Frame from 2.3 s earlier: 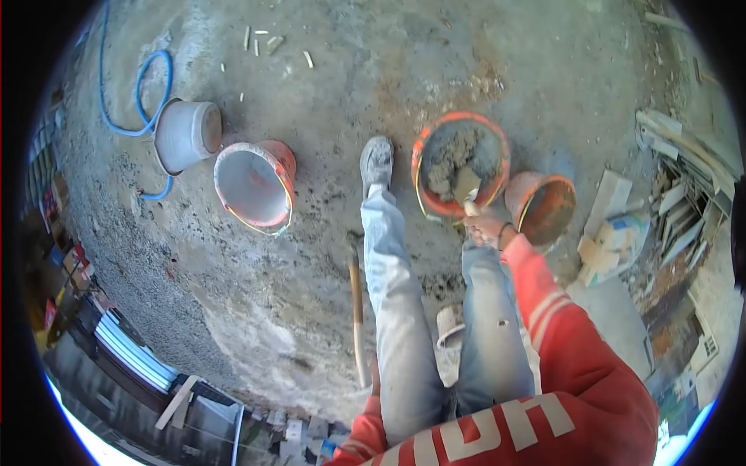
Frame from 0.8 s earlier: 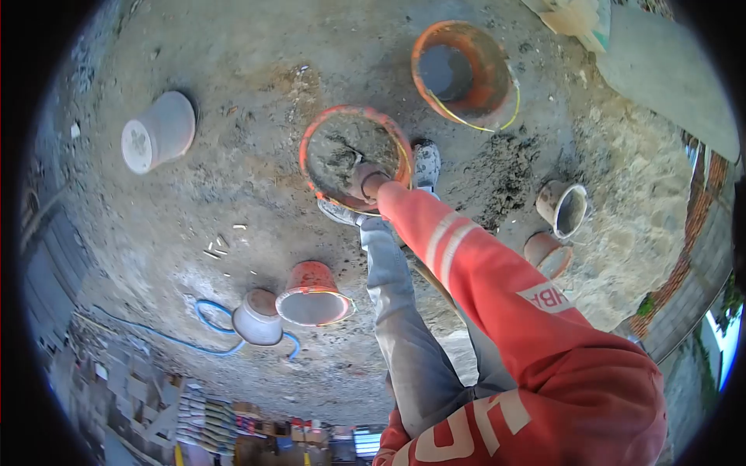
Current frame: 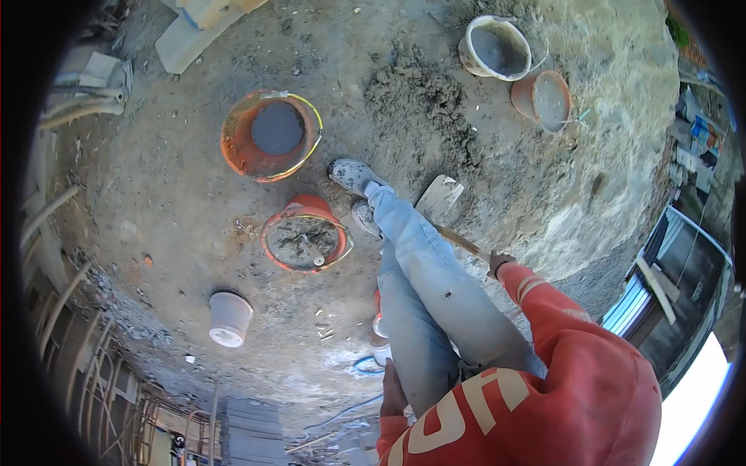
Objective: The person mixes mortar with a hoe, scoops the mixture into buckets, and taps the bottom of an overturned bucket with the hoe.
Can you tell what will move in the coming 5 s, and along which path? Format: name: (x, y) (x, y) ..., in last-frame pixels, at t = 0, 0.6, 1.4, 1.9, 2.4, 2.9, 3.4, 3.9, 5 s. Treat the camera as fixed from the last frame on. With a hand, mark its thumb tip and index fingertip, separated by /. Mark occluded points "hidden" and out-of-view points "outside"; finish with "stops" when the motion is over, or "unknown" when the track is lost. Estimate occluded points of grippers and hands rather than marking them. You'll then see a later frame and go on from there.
wooden-handled hoe: (452, 236) (509, 247) (522, 236) (550, 224) (616, 95) (498, 104) (471, 122) (639, 87) (473, 115)
white mortar-stained bucket: (494, 49) (494, 49) (480, 47) (484, 81) (444, 133) (450, 137) (452, 145) (471, 137) (441, 137)
left hand: (390, 361)/(399, 347) (373, 318)/(362, 313) (514, 79)/(510, 73) (510, 79)/(493, 82) (457, 139)/(446, 147) (463, 144)/(453, 149) (456, 139)/(455, 148) (471, 145)/(466, 148) (424, 161)/(426, 158)
right hand: (488, 270)/(495, 253) (532, 288)/(538, 283) (539, 236)/(539, 240) (575, 240)/(576, 240) (605, 127)/(604, 123) (532, 139)/(532, 124) (511, 151)/(511, 140) (628, 113)/(629, 111) (510, 129)/(511, 116)

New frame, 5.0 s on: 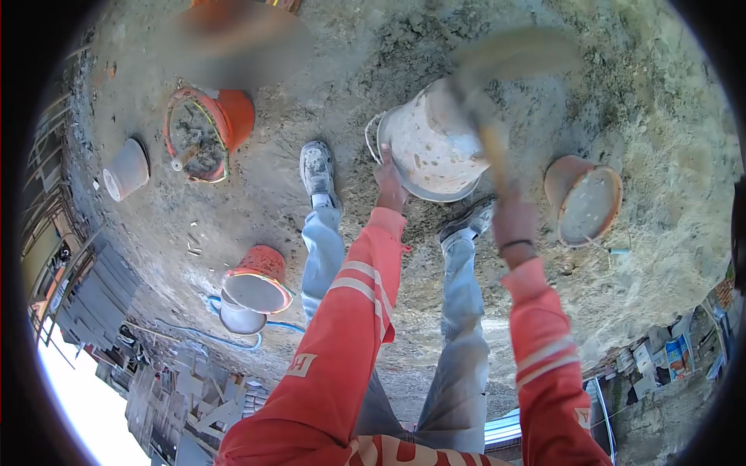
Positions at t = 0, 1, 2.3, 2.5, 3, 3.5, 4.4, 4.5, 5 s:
wooden-handled hoe: (490, 140) (660, 154) (719, 311) (711, 257) hidden (583, 309) (515, 325) (512, 324) (527, 321)
white mortar-stained bucket: (434, 142) (442, 136) (441, 76) (482, 84) (464, 108) (345, 155) (299, 230) stops
left hand: (383, 146)/(394, 148) (384, 146)/(396, 152) (380, 91)/(405, 84) (402, 101)/(424, 98) (456, 123)/(463, 120) (282, 193)/(290, 180) (518, 284)/(520, 264) (561, 294)/(566, 275) (596, 287)/(595, 272)
right hand: (521, 188)/(538, 174) (626, 210)/(629, 205) (664, 343)/(665, 337) (669, 300)/(675, 288) (687, 347)/(695, 319) (555, 370)/(561, 362) (499, 345)/(496, 351) (497, 348)/(494, 353) (567, 290)/(561, 286)

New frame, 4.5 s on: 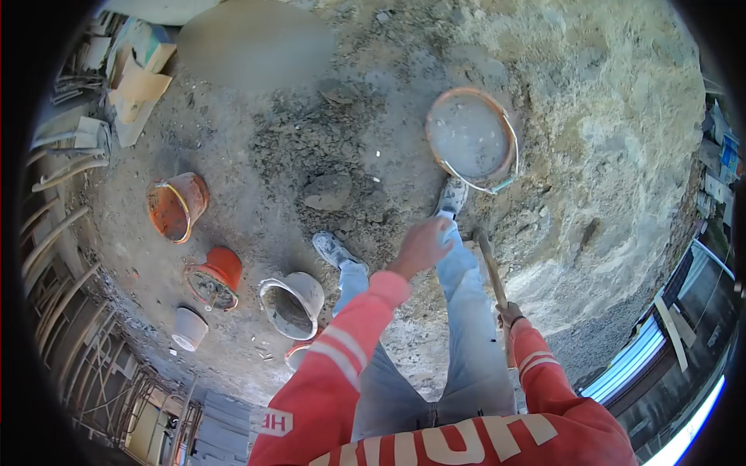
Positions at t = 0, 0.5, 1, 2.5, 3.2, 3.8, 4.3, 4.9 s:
wooden-handled hoe: (494, 277) (509, 266) (509, 266) (529, 174) (311, 193) (177, 20) (260, 155) (294, 209)
faded orange bucket with green handle grip: (471, 136) (471, 136) (450, 135) (342, 185) stops
left hand: (451, 241)/(446, 222) (534, 193)/(521, 181) (470, 154)/(461, 160) (524, 321)/(518, 285) (395, 256)/(410, 253) (336, 152)/(342, 131) (394, 240)/(398, 229) (383, 269)/(385, 262)
right hand: (495, 306)/(498, 311) (528, 212)/(524, 211) (485, 157)/(489, 159) (543, 230)/(550, 235) (367, 211)/(371, 195) (229, 86)/(228, 43) (318, 201)/(320, 173) (354, 234)/(347, 200)

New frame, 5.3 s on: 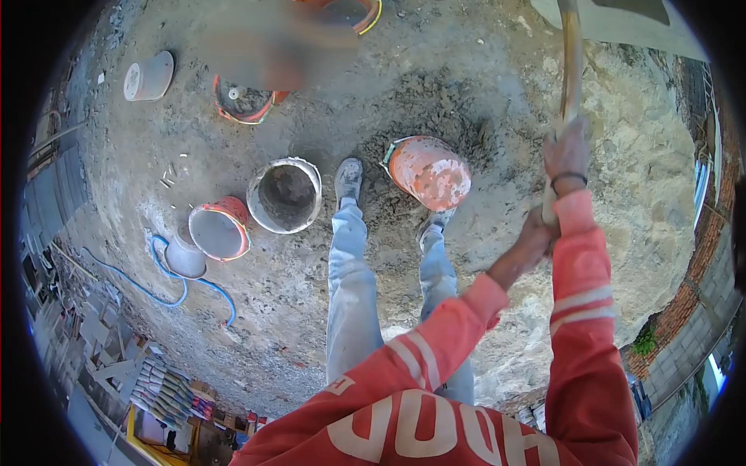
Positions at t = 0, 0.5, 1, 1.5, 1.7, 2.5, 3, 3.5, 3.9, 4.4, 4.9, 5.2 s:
wooden-handled hoe: (571, 64) (491, 162) (457, 171) (583, 157) (463, 185) (472, 187) (569, 173) (554, 204) (459, 190) (559, 196) (488, 233) (481, 258)
left hand: (564, 229)/(565, 220) (505, 280)/(509, 279) (457, 261)/(459, 259) (513, 269)/(512, 257) (461, 262)/(459, 257) (462, 266)/(463, 253) (481, 270)/(486, 258) (485, 307)/(485, 300) (438, 285)/(435, 281) (459, 295)/(462, 286) (416, 218)/(417, 216) (411, 156)/(413, 153)
right hand: (546, 136)/(572, 123) (482, 222)/(500, 207) (453, 209)/(474, 199) (520, 205)/(541, 202) (439, 228)/(460, 217) (433, 228)/(451, 227) (512, 210)/(532, 215) (501, 249)/(519, 246) (433, 233)/(449, 231) (485, 232)/(509, 234) (468, 270)/(472, 269) (471, 290)/(473, 289)

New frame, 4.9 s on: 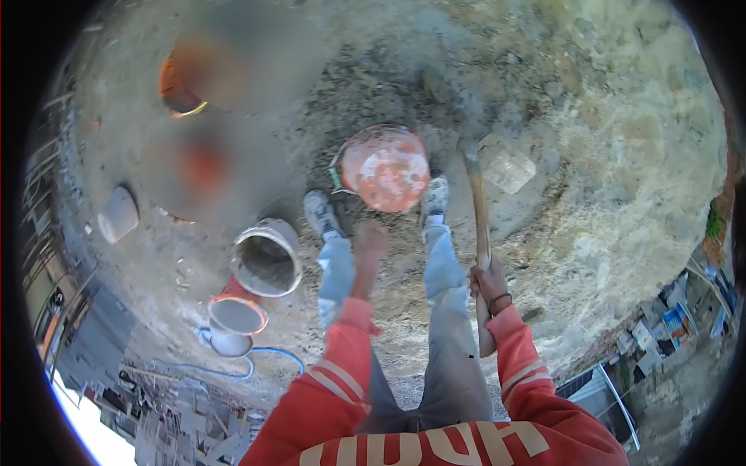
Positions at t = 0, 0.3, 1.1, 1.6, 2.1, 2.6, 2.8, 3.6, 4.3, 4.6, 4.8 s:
wooden-handled hoe: (480, 210) (493, 234) (486, 221) (486, 220) (485, 219) (483, 223) (503, 198) (462, 109) (555, 147) (583, 124) (509, 171)
faded orange bucket with green handle grip: (385, 168) (389, 167) (385, 169) (385, 170) (387, 170) (393, 172) (409, 171) (434, 175) (446, 158) (462, 153) (460, 158)
left hand: (383, 234)/(384, 230) (350, 165)/(354, 158) (336, 184)/(328, 185) (342, 176)/(331, 179) (339, 175)/(332, 177) (348, 181)/(343, 185) (371, 188)/(360, 193) (408, 198)/(392, 198) (465, 184)/(452, 179) (467, 184)/(457, 175) (454, 194)/(446, 182)
right hand: (472, 267)/(478, 261) (493, 279)/(497, 276) (487, 243)/(489, 243) (489, 246)/(490, 243) (488, 246)/(490, 244) (490, 251)/(493, 246) (508, 239)/(513, 234) (482, 175)/(492, 157) (556, 193)/(559, 187) (557, 161)/(564, 161) (508, 197)/(515, 191)

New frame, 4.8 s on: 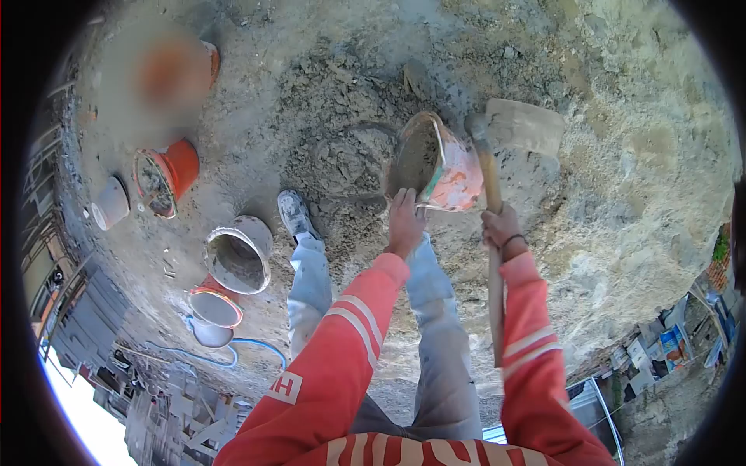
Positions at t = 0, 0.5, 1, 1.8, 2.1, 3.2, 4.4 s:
wooden-handled hoe: (491, 181) (661, 185) (565, 198) (514, 246) (505, 282) (442, 180) (479, 298)
faded orange bucket with green handle grip: (436, 163) (448, 158) (447, 155) (444, 144) (433, 134) (369, 167) (431, 147)
left hand: (424, 205)/(414, 190) (430, 192)/(419, 184) (418, 193)/(408, 179) (439, 174)/(430, 170) (434, 148)/(423, 158) (326, 176)/(338, 190) (366, 160)/(381, 158)
right hand: (488, 211)/(496, 205) (613, 207)/(618, 209) (541, 238)/(549, 232) (499, 278)/(502, 277) (491, 312)/(493, 311) (436, 237)/(444, 228) (473, 329)/(473, 330)

